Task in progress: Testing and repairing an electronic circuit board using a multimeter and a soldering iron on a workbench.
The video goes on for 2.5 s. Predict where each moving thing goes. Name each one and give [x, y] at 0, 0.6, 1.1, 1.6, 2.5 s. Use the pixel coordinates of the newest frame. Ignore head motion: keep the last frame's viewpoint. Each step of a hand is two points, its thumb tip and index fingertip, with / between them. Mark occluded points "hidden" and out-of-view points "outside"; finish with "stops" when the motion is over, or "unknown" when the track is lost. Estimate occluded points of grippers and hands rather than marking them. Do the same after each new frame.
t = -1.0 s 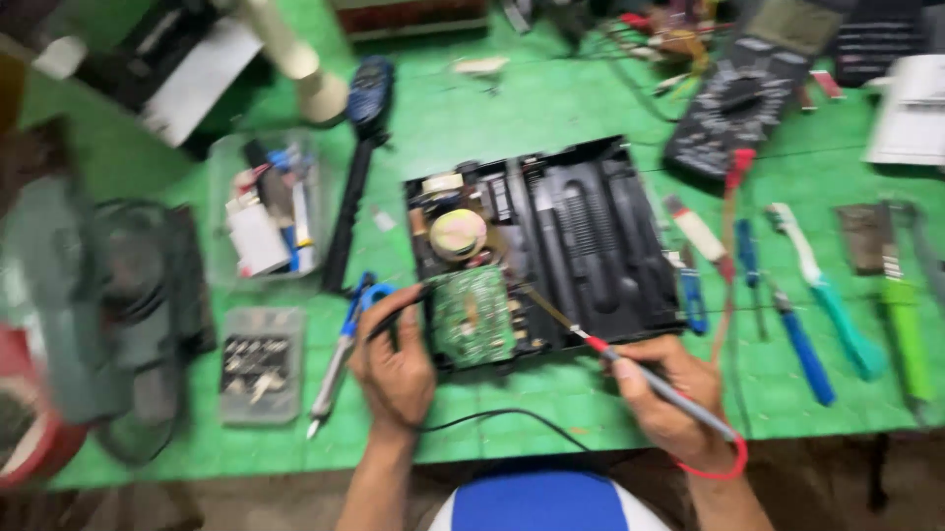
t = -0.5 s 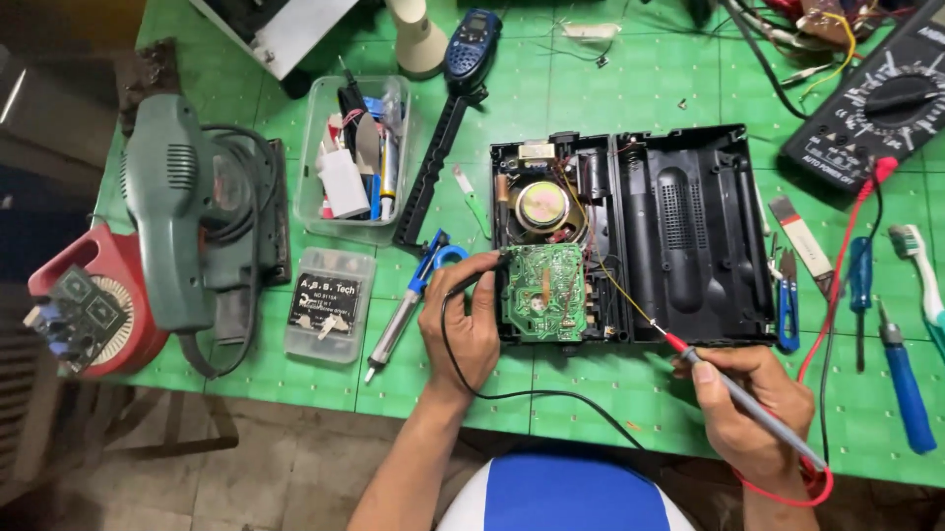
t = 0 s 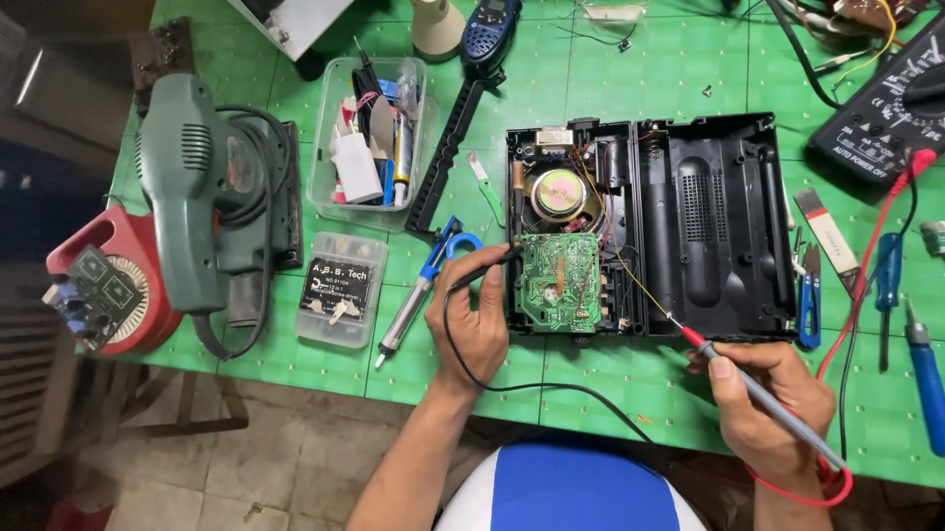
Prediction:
black multimeter probe: [481, 271] [480, 309] [484, 306] stops
left hand: [492, 269]/[501, 257] [488, 310]/[499, 301] [495, 303]/[511, 293] [500, 306]/[502, 296] [499, 307]/[506, 301]

